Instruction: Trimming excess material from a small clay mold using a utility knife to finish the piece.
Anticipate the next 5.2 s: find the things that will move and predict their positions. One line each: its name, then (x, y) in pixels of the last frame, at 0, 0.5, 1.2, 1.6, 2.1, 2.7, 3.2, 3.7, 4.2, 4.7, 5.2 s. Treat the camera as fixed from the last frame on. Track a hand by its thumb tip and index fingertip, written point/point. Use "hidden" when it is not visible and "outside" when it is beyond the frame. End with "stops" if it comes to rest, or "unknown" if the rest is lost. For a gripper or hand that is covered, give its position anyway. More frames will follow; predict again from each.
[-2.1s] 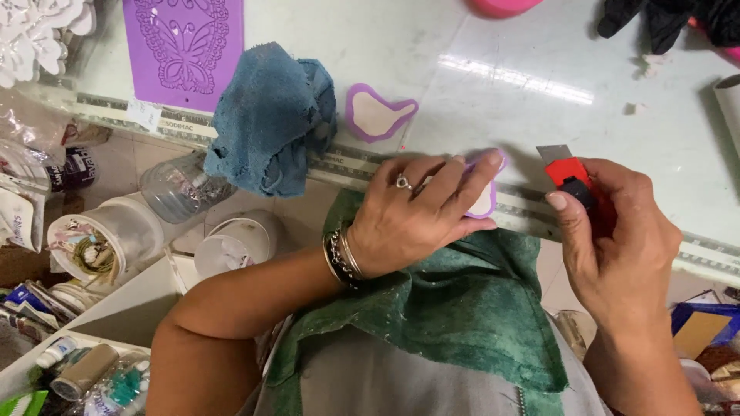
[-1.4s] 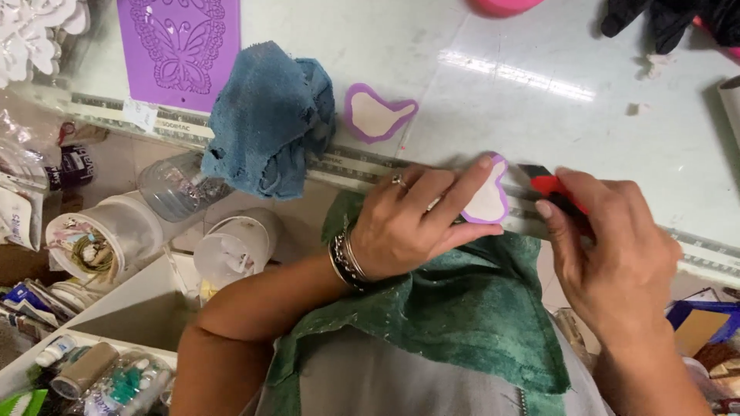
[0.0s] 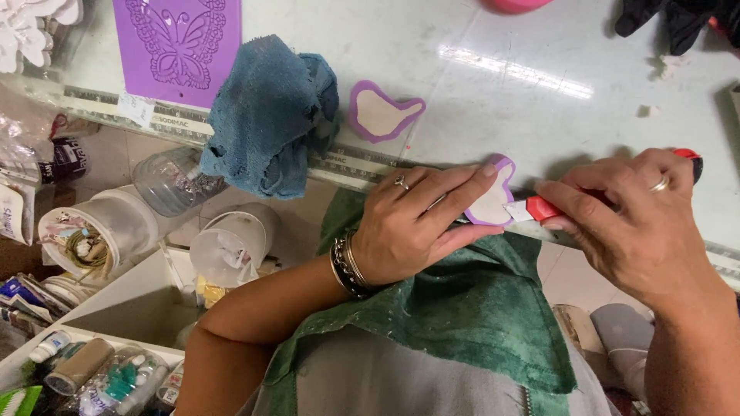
red utility knife: (595, 190) (593, 187) (587, 190) (577, 199) (572, 202) (559, 215) (567, 205) (578, 187) (641, 179) (686, 145) (696, 176)
left hand: (505, 226)/(492, 171) (505, 227)/(491, 172) (512, 228)/(492, 169) (513, 228)/(493, 171) (514, 225)/(496, 172) (514, 224)/(498, 182) (516, 225)/(501, 181) (517, 224)/(510, 170) (513, 224)/(518, 173) (510, 227)/(513, 172) (505, 223)/(496, 169)
right hand: (543, 217)/(544, 182) (538, 201)/(540, 179) (532, 202)/(538, 170) (532, 195)/(543, 172) (528, 195)/(543, 172) (524, 207)/(548, 188) (552, 201)/(559, 180) (575, 181)/(567, 167) (641, 173)/(662, 157) (681, 139)/(689, 108) (517, 190)/(525, 167)

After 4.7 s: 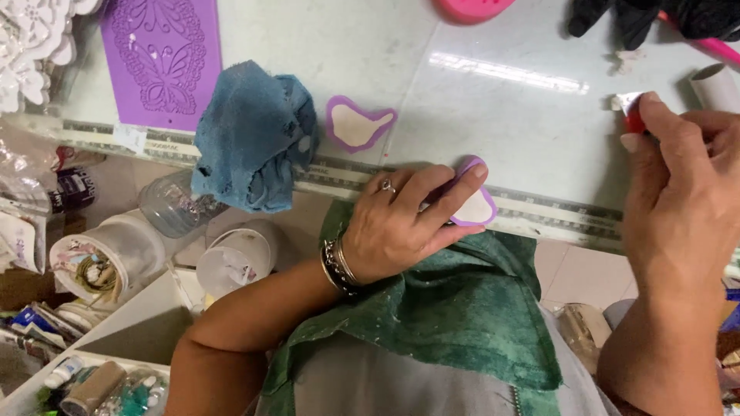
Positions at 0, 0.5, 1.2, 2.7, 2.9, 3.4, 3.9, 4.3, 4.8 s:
red utility knife: (647, 133) (661, 162) stops
left hand: (488, 224)/(479, 171) (480, 220)/(461, 168) (478, 218)/(457, 167) (471, 217)/(456, 166) (472, 218)/(457, 168) (470, 218)/(457, 167) (474, 218)/(456, 164) (476, 211)/(466, 168) (475, 207)/(472, 192)
right hand: (642, 128)/(645, 98) (487, 188)/(491, 166) (507, 186)/(510, 160) (508, 196)/(499, 179) (509, 188)/(497, 168) (500, 195)/(495, 167) (500, 203)/(492, 171) (527, 203)/(518, 173) (491, 229)/(484, 208)

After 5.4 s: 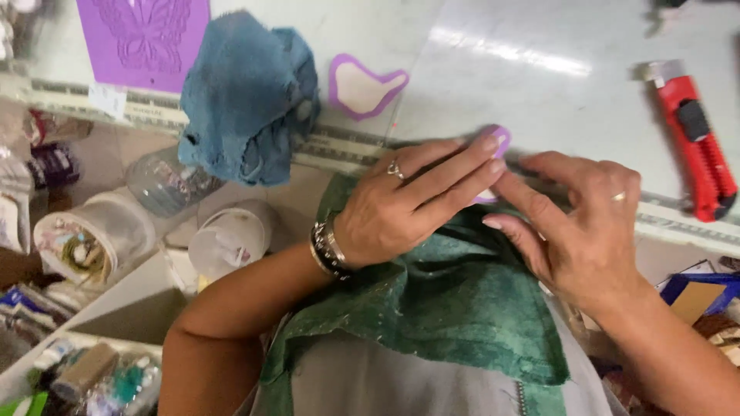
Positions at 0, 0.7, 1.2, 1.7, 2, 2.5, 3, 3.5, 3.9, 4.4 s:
red utility knife: (695, 139) (738, 85) (711, 147) (659, 223) (633, 226) (662, 136) (649, 173) (610, 191) (587, 196) (567, 224)
small lump of scrap clay: (668, 16) (668, 16) hidden hidden hidden (538, 120) (523, 93) (511, 72) stops
left hand: (472, 172)/(498, 159) (564, 133)/(611, 97) outside (658, 133)/outside (629, 156)/(677, 136) (551, 113)/(564, 89) (552, 95)/(546, 89) (489, 114)/(530, 91) (497, 206)/(492, 165) (448, 163)/(510, 165)
right hand: (487, 221)/(497, 172) (737, 113)/outside (722, 176)/(722, 149) (681, 207)/(622, 194) (652, 213)/(592, 196) (654, 155)/(683, 122) (636, 188)/(664, 170) (608, 204)/(623, 167) (569, 212)/(595, 173) (546, 235)/(585, 207)

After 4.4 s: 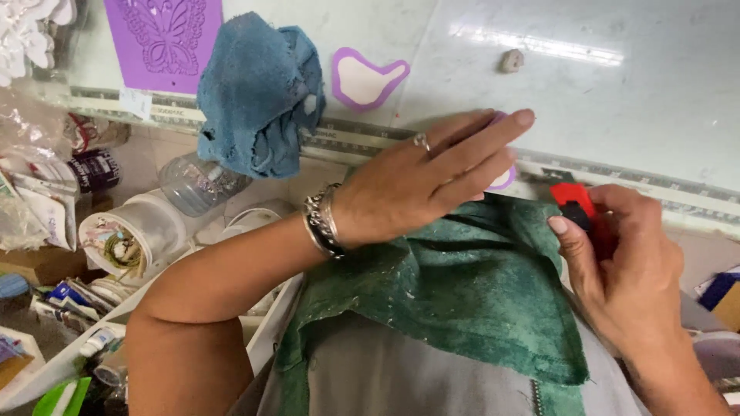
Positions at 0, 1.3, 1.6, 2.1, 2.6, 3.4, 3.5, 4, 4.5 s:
red utility knife: (580, 214) (591, 202) (583, 197) (609, 194) (605, 204) (598, 204) (590, 198) (579, 233) (625, 234)
small purple mold filled with white clay: (497, 159) (507, 180) (497, 174) (525, 179) (518, 178) (534, 180) (525, 175) (482, 172) (490, 189)
left hand: (454, 155)/(513, 153) (523, 198)/(529, 134) (520, 195)/(514, 156) (522, 241)/(525, 129) (510, 207)/(509, 156) (497, 198)/(513, 155) (506, 222)/(512, 144) (493, 191)/(489, 139) (498, 203)/(481, 171)
right hand: (557, 225)/(599, 196) (540, 199)/(545, 170) (540, 196)/(539, 165) (572, 188)/(571, 183) (547, 192)/(566, 173) (533, 197)/(566, 165) (532, 200)/(554, 166) (561, 259)/(564, 195) (529, 238)/(575, 198)

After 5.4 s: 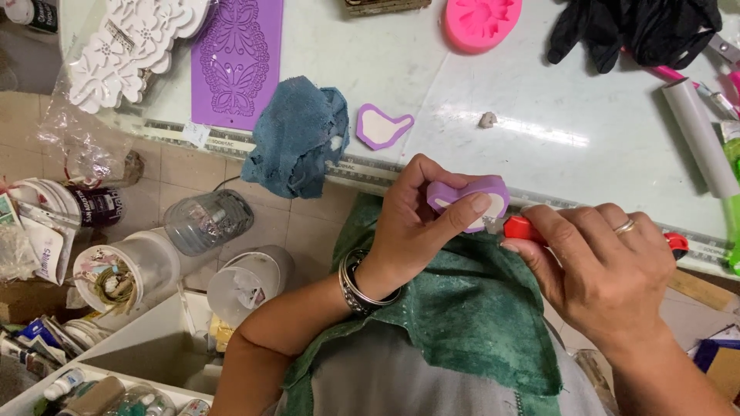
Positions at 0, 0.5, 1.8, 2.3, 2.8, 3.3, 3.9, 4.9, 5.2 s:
red utility knife: (578, 235) (581, 231) (580, 226) (573, 227) (575, 217) (580, 213) (572, 212) (541, 152) (559, 148)
small purple mold filled with white clay: (468, 202) (471, 202) (476, 210) (474, 207) (474, 210) (474, 209) (475, 208) (456, 203) (446, 203)
left hand: (479, 205)/(461, 194) (483, 205)/(469, 192) (483, 203)/(489, 195) (482, 201)/(491, 192) (481, 206)/(501, 179) (488, 211)/(504, 189) (489, 209)/(502, 182) (470, 198)/(478, 172) (462, 197)/(463, 168)
right hand: (503, 238)/(535, 213) (507, 235)/(539, 212) (506, 227)/(537, 202) (507, 223)/(536, 206) (511, 213)/(537, 191) (510, 215)/(535, 191) (514, 215)/(532, 194) (519, 145)/(517, 125) (521, 143)/(500, 115)

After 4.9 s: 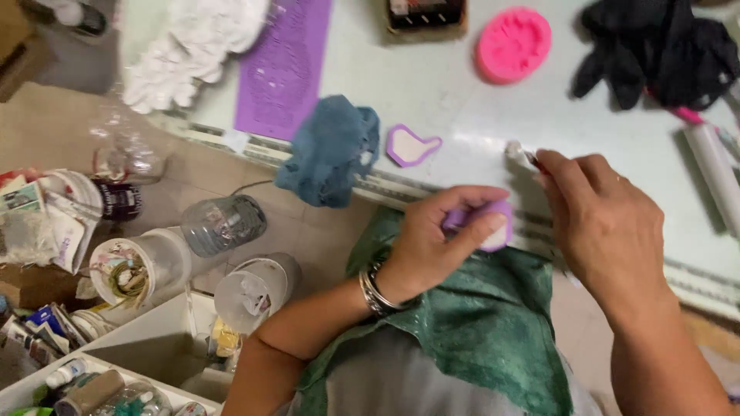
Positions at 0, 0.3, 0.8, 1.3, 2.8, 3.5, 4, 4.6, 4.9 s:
red utility knife: (567, 183) (584, 181) (591, 188) (581, 175) (604, 201) (582, 198) (567, 196) (573, 205) (572, 209)
small purple mold filled with white clay: (483, 224) (474, 223) (476, 216) (480, 206) (480, 178) (496, 198) (495, 192) (506, 202) (506, 204)
small lump of scrap clay: (513, 150) (517, 152) (522, 155) (545, 159) (571, 180) (596, 146) stops
left hand: (498, 220)/(506, 196) (491, 218)/(493, 192) (481, 208)/(496, 185) (497, 217)/(493, 179) (468, 198)/(466, 169) (468, 216)/(511, 177) (497, 217)/(488, 177) (496, 229)/(503, 177) (497, 228)/(506, 183)
right hand: (545, 175)/(544, 156) (546, 173)/(528, 145) (543, 169)/(536, 131) (548, 174)/(580, 152) (580, 165)/(582, 175) (583, 207)/(573, 168) (512, 234)/(557, 186) (503, 247)/(557, 202) (504, 251)/(552, 203)

